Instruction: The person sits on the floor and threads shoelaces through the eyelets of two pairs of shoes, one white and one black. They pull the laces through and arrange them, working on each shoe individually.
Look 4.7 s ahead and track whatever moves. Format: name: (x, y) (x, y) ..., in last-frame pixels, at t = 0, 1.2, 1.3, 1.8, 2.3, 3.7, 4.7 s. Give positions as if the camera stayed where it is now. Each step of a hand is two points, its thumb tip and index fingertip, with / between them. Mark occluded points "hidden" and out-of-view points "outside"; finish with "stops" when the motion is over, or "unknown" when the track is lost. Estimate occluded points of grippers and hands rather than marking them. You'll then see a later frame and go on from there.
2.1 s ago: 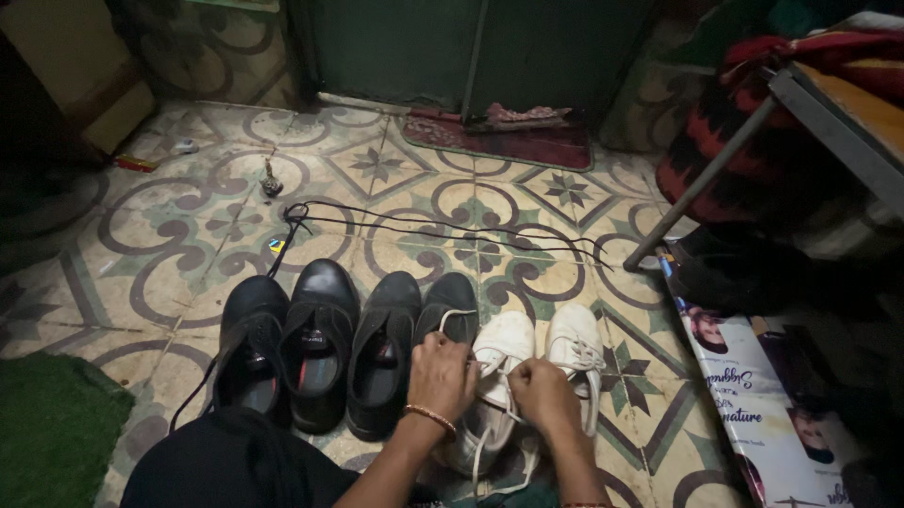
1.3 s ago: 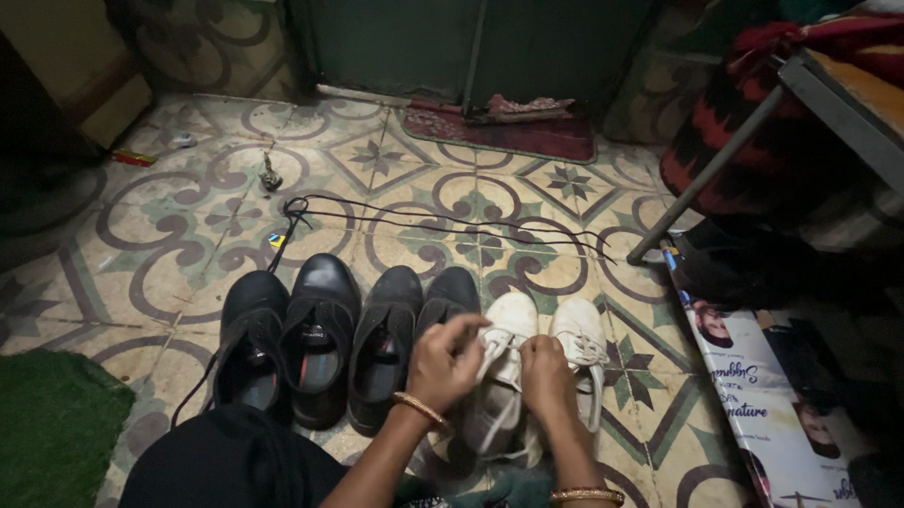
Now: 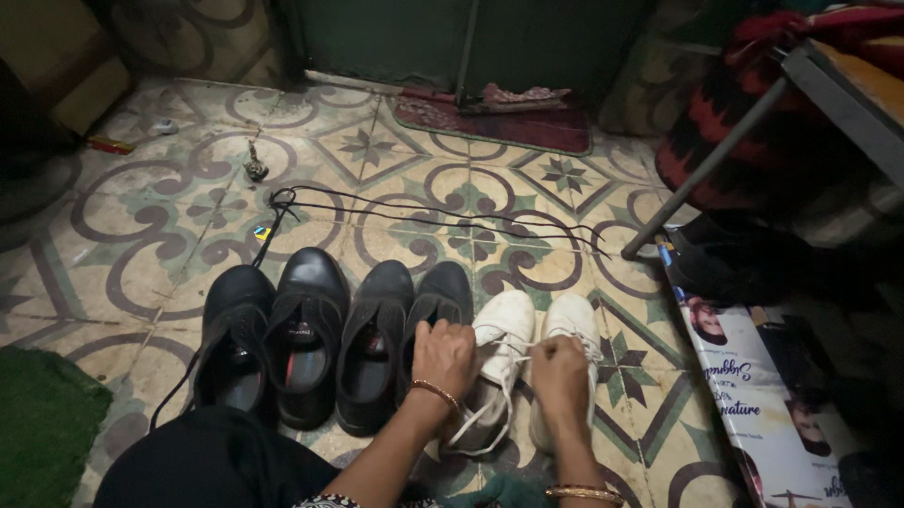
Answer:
white shoelace: (506, 356) (491, 369) (492, 369) (521, 358) (553, 358) (503, 368) (497, 364)
left hand: (479, 352)/(468, 347) (479, 351)/(469, 344) (479, 349)/(470, 344) (478, 351)/(469, 345) (475, 347)/(466, 342) (489, 378)/(497, 339) (494, 393)/(517, 369)
right hand: (541, 349)/(543, 354) (504, 355)/(514, 354) (509, 352)/(518, 354) (566, 357)/(572, 364) (671, 351)/(661, 359) (510, 385)/(519, 385) (505, 385)/(500, 387)

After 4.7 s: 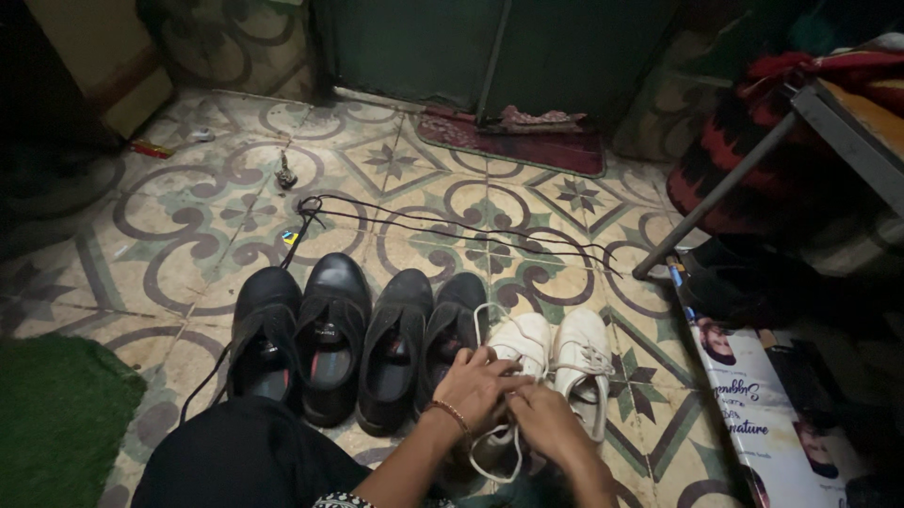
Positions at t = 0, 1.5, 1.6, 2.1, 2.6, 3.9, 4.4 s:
white canvas shoe: (511, 373) (510, 358) (510, 356) (508, 359) (510, 354) (510, 368) (506, 369)
white shoelace: (508, 375) (519, 357) (515, 353) (520, 340) (484, 310) (400, 274) (335, 271)
left hand: (505, 403)/(528, 380) (514, 376)/(509, 368) (511, 371)/(506, 367) (502, 343)/(504, 336) (446, 278)/(447, 269) (303, 232)/(310, 226) (341, 249)/(349, 245)
right hand: (515, 396)/(510, 398) (533, 364)/(536, 357) (532, 363)/(537, 357) (537, 357)/(538, 344) (531, 365)/(530, 341) (543, 359)/(542, 349) (521, 354)/(530, 334)

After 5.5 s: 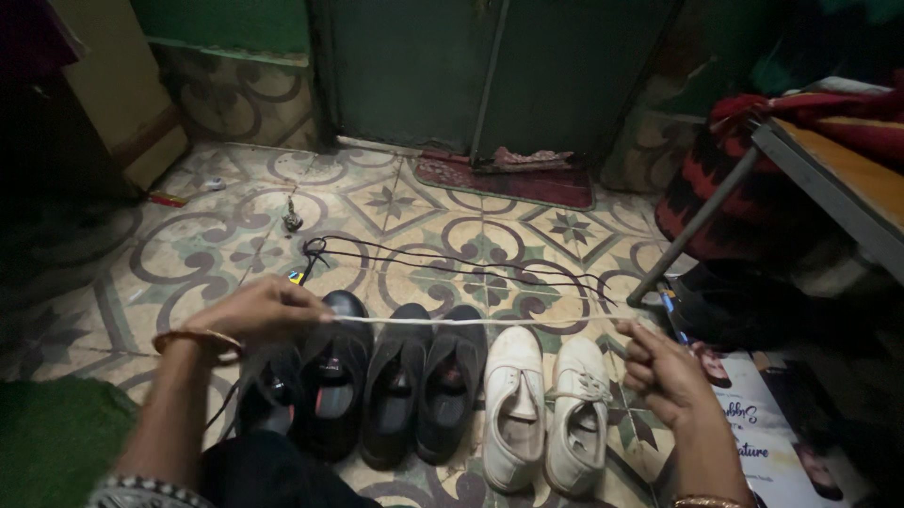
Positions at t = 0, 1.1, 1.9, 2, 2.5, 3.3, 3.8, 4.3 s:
white canvas shoe: (514, 406) (514, 406) (514, 406) (514, 406) (514, 406) (536, 420) (520, 421) (519, 408)
white canvas shoe: (578, 415) (578, 415) (578, 415) (578, 415) (578, 415) (578, 415) (578, 415) (605, 421)
white shoelace: (473, 322) (477, 271) (502, 266) (502, 263) (496, 271) (489, 297) stops
left hand: (323, 319)/(324, 321) (331, 257)/(329, 266) (310, 247)/(313, 242) (306, 244)/(310, 240) (308, 254)/(309, 241) (460, 412)/(476, 370) (446, 402)/(458, 369) (499, 428)/(508, 400)
right hand: (641, 325)/(623, 333) (645, 328)/(636, 335) (687, 307)/(689, 297) (693, 304)/(695, 295) (676, 326)/(679, 314) (548, 442)/(560, 426) (541, 434)/(543, 418) (607, 429)/(616, 391)

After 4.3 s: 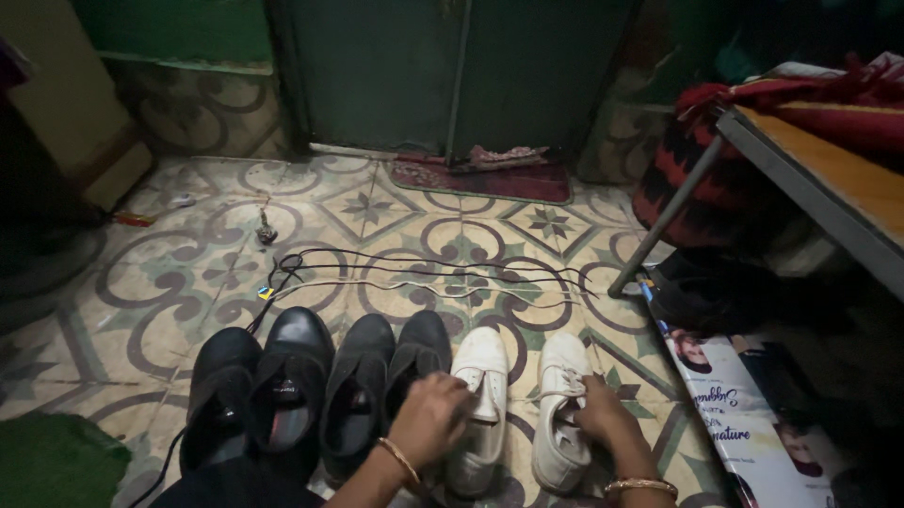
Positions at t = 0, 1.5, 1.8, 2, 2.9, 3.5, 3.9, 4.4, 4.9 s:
white canvas shoe: (562, 409) (539, 428) (533, 433) stops
white shoelace: (566, 381) (546, 400) (538, 403) (536, 404) (529, 408) (528, 413) (538, 399) (532, 411) (526, 410)
left hand: (462, 425)/(470, 396) (537, 420)/(527, 415) (533, 418)/(525, 415) (531, 422)/(520, 422) (516, 430)/(522, 406) (503, 419)/(491, 367) (512, 433)/(517, 398) (496, 420)/(498, 391) (525, 441)/(510, 426)
right hand: (576, 416)/(585, 378) (547, 412)/(550, 410) (543, 416)/(550, 410) (541, 414)/(551, 409) (540, 413)/(543, 402) (536, 413)/(539, 409) (564, 352)/(560, 360) (580, 379)/(593, 357) (543, 425)/(538, 414)

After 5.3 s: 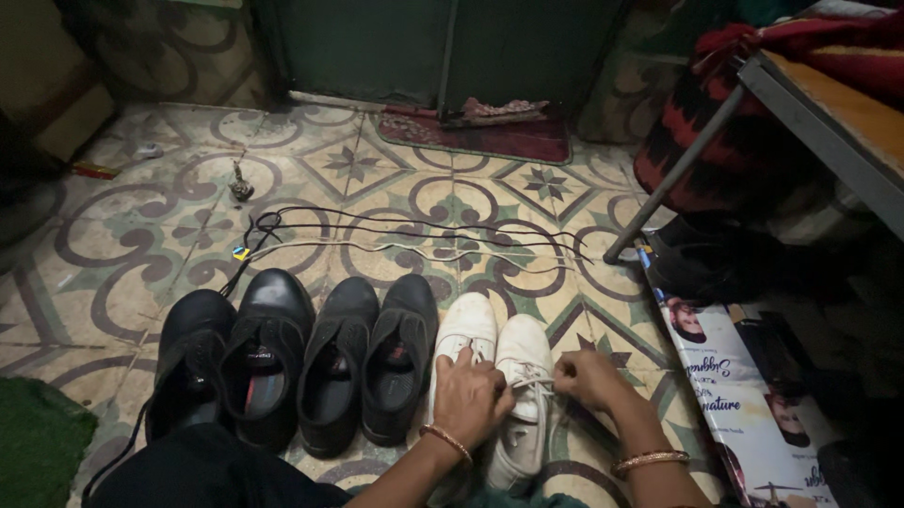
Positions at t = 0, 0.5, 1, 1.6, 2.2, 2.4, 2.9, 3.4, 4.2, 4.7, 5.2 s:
white shoelace: (531, 378) (524, 376) (523, 378) (525, 389) (548, 391) (545, 388) (526, 381) (545, 379) (526, 364) (530, 369) (524, 366)
left hand: (510, 393)/(498, 394) (506, 387)/(512, 357) (519, 410)/(510, 383) (512, 401)/(506, 388) (513, 400)/(503, 392) (513, 401)/(502, 391) (511, 398)/(500, 393) (512, 395)/(500, 388) (522, 383)/(524, 357) (524, 376)/(519, 371) (510, 360)/(511, 353)
right hand: (558, 383)/(560, 378) (536, 396)/(536, 383) (542, 387)/(543, 387) (539, 404)/(545, 389) (602, 405)/(604, 400) (588, 397)/(595, 390) (543, 393)/(547, 387) (572, 390)/(575, 375) (527, 365)/(536, 365) (528, 383)/(536, 358) (540, 385)/(544, 372)

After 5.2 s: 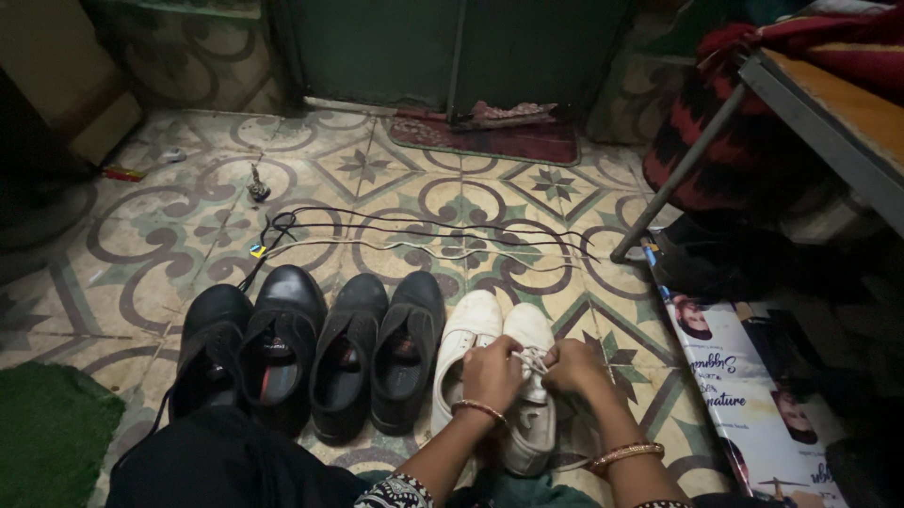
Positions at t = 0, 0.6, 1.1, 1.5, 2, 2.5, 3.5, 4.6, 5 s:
white shoelace: (531, 361) (543, 367) (517, 359) (544, 370) (521, 362) (539, 365) (532, 360) (522, 349) (504, 348)
left hand: (518, 356)/(519, 349) (535, 366)/(532, 370) (479, 347)/(475, 341) (538, 370)/(538, 368) (478, 309)/(473, 314) (536, 368)/(533, 356) (528, 360)/(520, 352) (505, 321)/(488, 340) (504, 326)/(498, 328)
right hand: (549, 382)/(553, 370) (549, 380)/(555, 369) (551, 385)/(563, 378) (550, 380)/(560, 376) (552, 387)/(560, 374) (551, 376)/(552, 365) (557, 384)/(558, 369) (554, 384)/(553, 369) (553, 370)/(545, 346)

